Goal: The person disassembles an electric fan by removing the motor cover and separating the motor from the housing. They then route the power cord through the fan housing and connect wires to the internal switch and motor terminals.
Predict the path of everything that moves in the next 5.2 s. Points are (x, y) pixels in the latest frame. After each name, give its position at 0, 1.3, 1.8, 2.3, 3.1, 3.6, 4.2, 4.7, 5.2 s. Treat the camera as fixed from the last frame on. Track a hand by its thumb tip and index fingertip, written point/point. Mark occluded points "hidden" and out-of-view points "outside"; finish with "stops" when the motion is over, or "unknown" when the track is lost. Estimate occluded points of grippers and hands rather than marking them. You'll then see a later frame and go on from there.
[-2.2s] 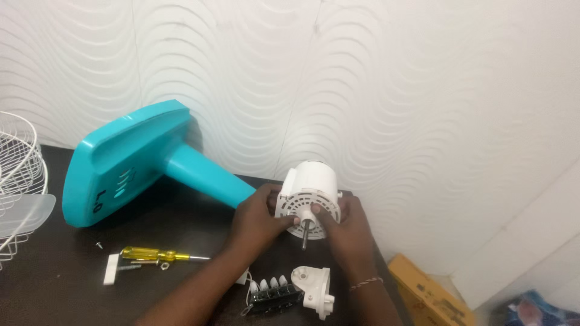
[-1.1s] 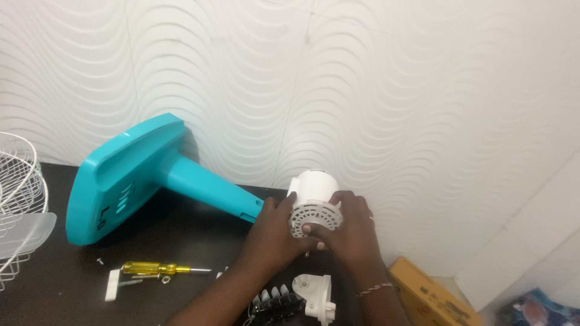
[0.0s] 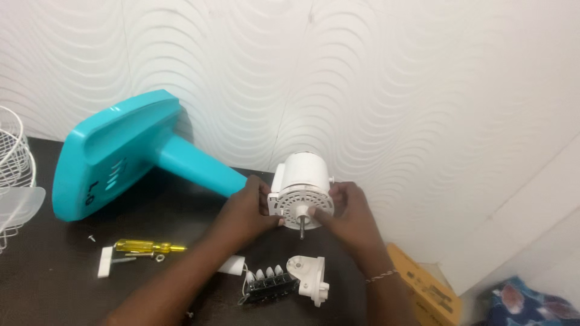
white round vented motor cover: (301, 207) (299, 210) (297, 216) (296, 221) (277, 230) (216, 204) (226, 211) (209, 208) (209, 208)
fan motor in white housing: (304, 177) (303, 177) (302, 179) (304, 179) (302, 185) (310, 188) (325, 185) (321, 187) (313, 186)
left hand: (284, 223)/(267, 196) (295, 228)/(266, 199) (297, 235)/(278, 201) (289, 246)/(282, 208) (262, 217)/(264, 207) (188, 192)/(191, 176) (241, 178)/(231, 166) (291, 218)/(289, 170) (301, 217)/(294, 186)
right hand: (307, 209)/(330, 189) (288, 232)/(329, 194) (289, 240)/(317, 208) (300, 222)/(307, 217) (313, 204)/(323, 194) (335, 189)/(328, 186) (340, 195)/(334, 200) (338, 201)/(333, 194) (330, 205)/(320, 205)

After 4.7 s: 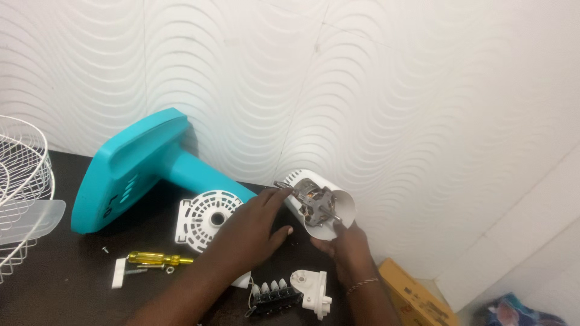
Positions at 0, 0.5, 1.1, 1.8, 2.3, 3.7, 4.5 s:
fan motor in white housing: (318, 204) (311, 203) (309, 202) (300, 204) (291, 195) (293, 196) (304, 200)
left hand: (290, 233)/(289, 187) (300, 233)/(293, 202) (298, 234)/(296, 207) (289, 236)/(289, 234) (271, 232)/(270, 212) (280, 224)/(276, 221) (292, 226)/(285, 214)
right hand: (335, 218)/(330, 211) (327, 221)/(317, 221) (328, 217)/(316, 213) (317, 223)/(321, 208) (320, 244)/(318, 233) (378, 255)/(361, 240) outside

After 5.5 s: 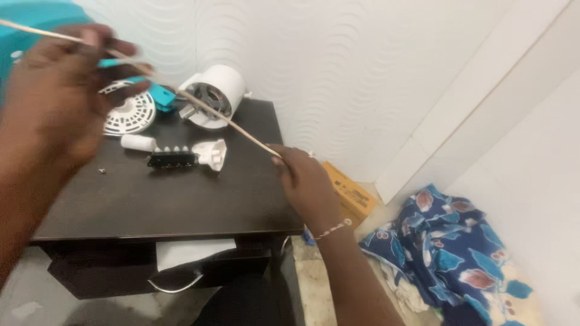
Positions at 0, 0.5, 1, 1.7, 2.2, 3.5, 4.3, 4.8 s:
white power cord: (195, 101) (77, 89) outside hidden outside (17, 206) outside outside
left hand: (88, 40)/(108, 48) outside outside outside (31, 203)/(40, 203) (78, 224)/(92, 203) (10, 161)/(18, 148) outside
right hand: (273, 158)/(270, 147) (319, 161)/(310, 146) (303, 154)/(309, 154) (9, 136)/(36, 139) (109, 206)/(120, 198) (140, 185)/(145, 186) (158, 188)/(164, 186) (183, 198)/(192, 198)

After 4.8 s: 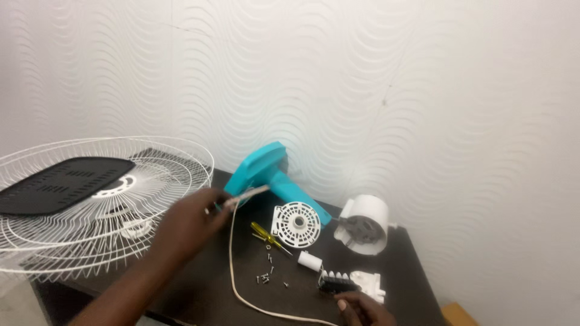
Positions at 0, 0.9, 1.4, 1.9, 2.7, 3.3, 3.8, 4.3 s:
turquoise fan base with neck: (263, 172) (263, 172) (263, 172) (263, 172) (266, 155) (281, 154) (328, 171) (331, 161)
white power cord: (232, 263) (249, 249) (248, 244) (243, 223) (244, 219) (255, 216) (260, 214) (202, 241)
left hand: (234, 207)/(227, 202) (262, 228)/(255, 213) (279, 193)/(276, 194) (248, 163)/(241, 161) (251, 156)/(246, 150) (265, 159)/(263, 156) (264, 157)/(265, 157) (212, 158)/(218, 165)
right hand: (337, 298)/(341, 297) (300, 192)/(296, 196) (280, 203)/(278, 202) (284, 203)/(282, 205) (279, 212)/(285, 198) (311, 189)/(311, 183) (350, 185)/(345, 181) (352, 178)/(347, 170)

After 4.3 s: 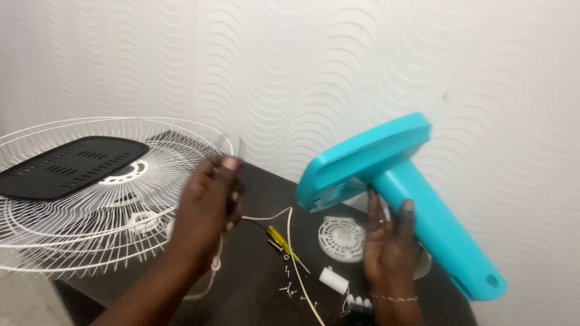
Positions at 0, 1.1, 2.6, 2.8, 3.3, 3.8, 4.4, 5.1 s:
turquoise fan base with neck: (374, 168) (302, 182) (292, 159) (289, 161) (280, 162) (277, 170) (281, 164) (327, 163)
white power cord: (216, 264) (140, 303) (275, 288) (319, 295) (366, 285) (359, 282) (354, 278) (321, 274)
left hand: (233, 164)/(240, 171) (253, 197)/(269, 204) (259, 188)/(257, 163) (252, 184)/(250, 162) (236, 184)/(236, 168) (236, 188)/(239, 173) (236, 184)/(238, 167) (253, 174)/(265, 166)
right hand: (409, 200)/(397, 183) (345, 200)/(337, 190) (328, 206)/(321, 199) (382, 201)/(377, 191) (405, 213)/(403, 219) (428, 217)/(420, 222) (391, 205)/(378, 206) (371, 211)/(352, 201)

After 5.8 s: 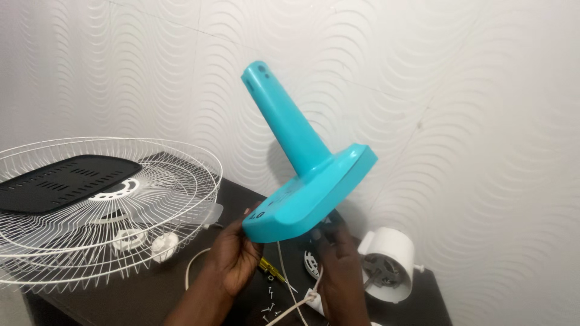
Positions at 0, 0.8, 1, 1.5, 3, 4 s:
turquoise fan base with neck: (310, 186) (333, 199) (329, 196) (309, 182) (279, 201) (287, 222)
white power cord: (295, 305) (290, 305) (288, 305) (273, 308) (304, 312) outside
left hand: (249, 212)/(260, 211) (249, 205)/(282, 232) (241, 207)/(291, 213) (263, 231)/(282, 236) (204, 197)/(247, 202) (247, 211)/(232, 185)
right hand: (313, 234)/(318, 217) (316, 232)/(315, 224) (313, 232)/(312, 219) (295, 237)/(295, 232) (334, 225)/(326, 225) (320, 226)/(311, 230)

